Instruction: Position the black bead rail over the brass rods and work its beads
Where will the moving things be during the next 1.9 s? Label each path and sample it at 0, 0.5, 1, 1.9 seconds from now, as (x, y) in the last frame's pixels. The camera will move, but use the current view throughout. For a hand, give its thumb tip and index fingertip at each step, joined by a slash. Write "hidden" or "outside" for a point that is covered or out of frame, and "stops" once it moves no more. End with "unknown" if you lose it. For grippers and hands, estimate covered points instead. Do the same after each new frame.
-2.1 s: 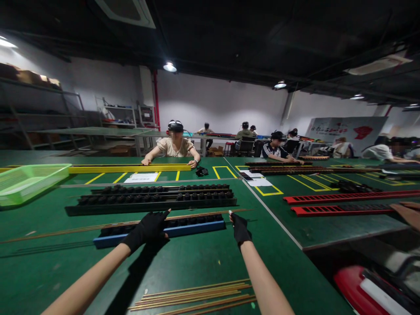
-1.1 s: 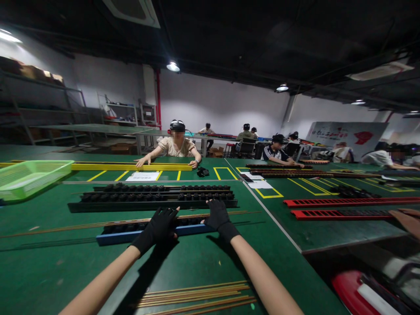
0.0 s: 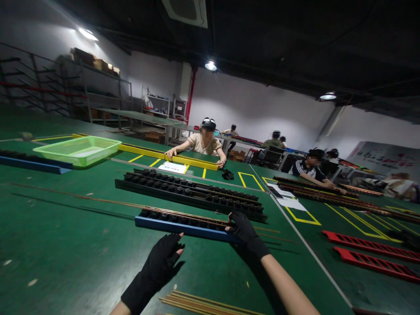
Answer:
right hand: (227, 229)/(228, 221) (228, 226)/(229, 221) (229, 225)/(229, 219) (249, 239)/(243, 226)

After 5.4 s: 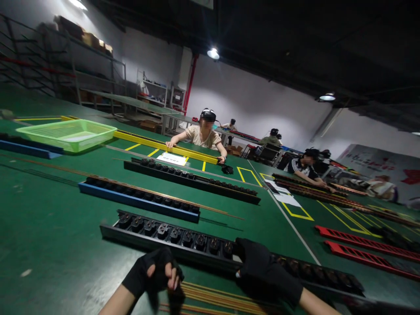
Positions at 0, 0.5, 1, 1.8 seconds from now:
black bead rail: (221, 254) (232, 258) (220, 257) (195, 250)
right hand: (240, 273)/(236, 244) (227, 261)/(230, 235) (190, 217)/(193, 189) (161, 209)/(165, 185)

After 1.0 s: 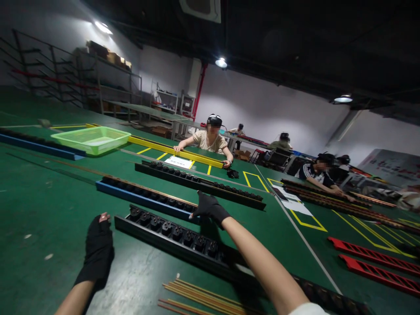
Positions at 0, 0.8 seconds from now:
black bead rail: (220, 260) (196, 251)
right hand: (192, 218)/(196, 191) (166, 209)/(171, 186)

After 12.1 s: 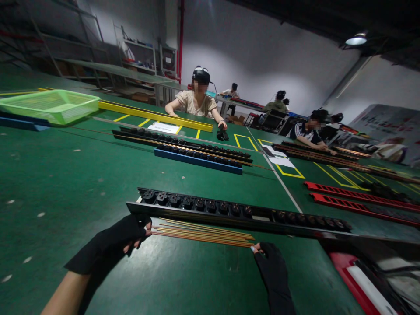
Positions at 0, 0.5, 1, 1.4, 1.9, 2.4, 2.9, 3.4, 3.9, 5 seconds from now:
thin copper-colored rod: (202, 241) (204, 242) (204, 242) (210, 244) (218, 209) (208, 194) (203, 200) (202, 201) (200, 200) (195, 197)
left hand: (156, 227)/(152, 233) (156, 227)/(153, 230) (156, 227)/(152, 230) (155, 227)/(153, 231) (162, 218)/(157, 233) (152, 208)/(153, 225) (135, 205)/(133, 216) (131, 199)/(137, 206) (148, 210)/(152, 191) (153, 211)/(156, 198)

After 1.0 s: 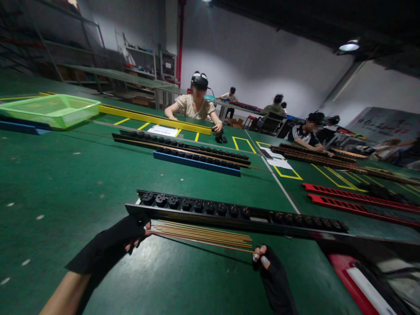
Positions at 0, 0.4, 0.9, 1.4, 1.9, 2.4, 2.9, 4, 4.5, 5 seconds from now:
thin copper-colored rod: (202, 243) (208, 245) (216, 211) (206, 195) (201, 201) (200, 202) (198, 201) (193, 199) stops
left hand: (154, 228)/(151, 232) (154, 228)/(151, 232) (160, 219)/(156, 234) (151, 209)/(151, 227) (134, 207)/(132, 217) (130, 200)/(136, 208) (147, 212)/(151, 193) (151, 212)/(154, 199) (153, 214)/(152, 196) (154, 213)/(154, 196)
right hand: (261, 254)/(259, 253) (251, 259)/(244, 252) (269, 227)/(263, 227) (248, 207)/(241, 206) (238, 210)/(234, 208) (237, 209)/(232, 208) (238, 209)/(234, 204) (246, 209)/(244, 203) (257, 212)/(254, 204) (253, 212)/(250, 204)

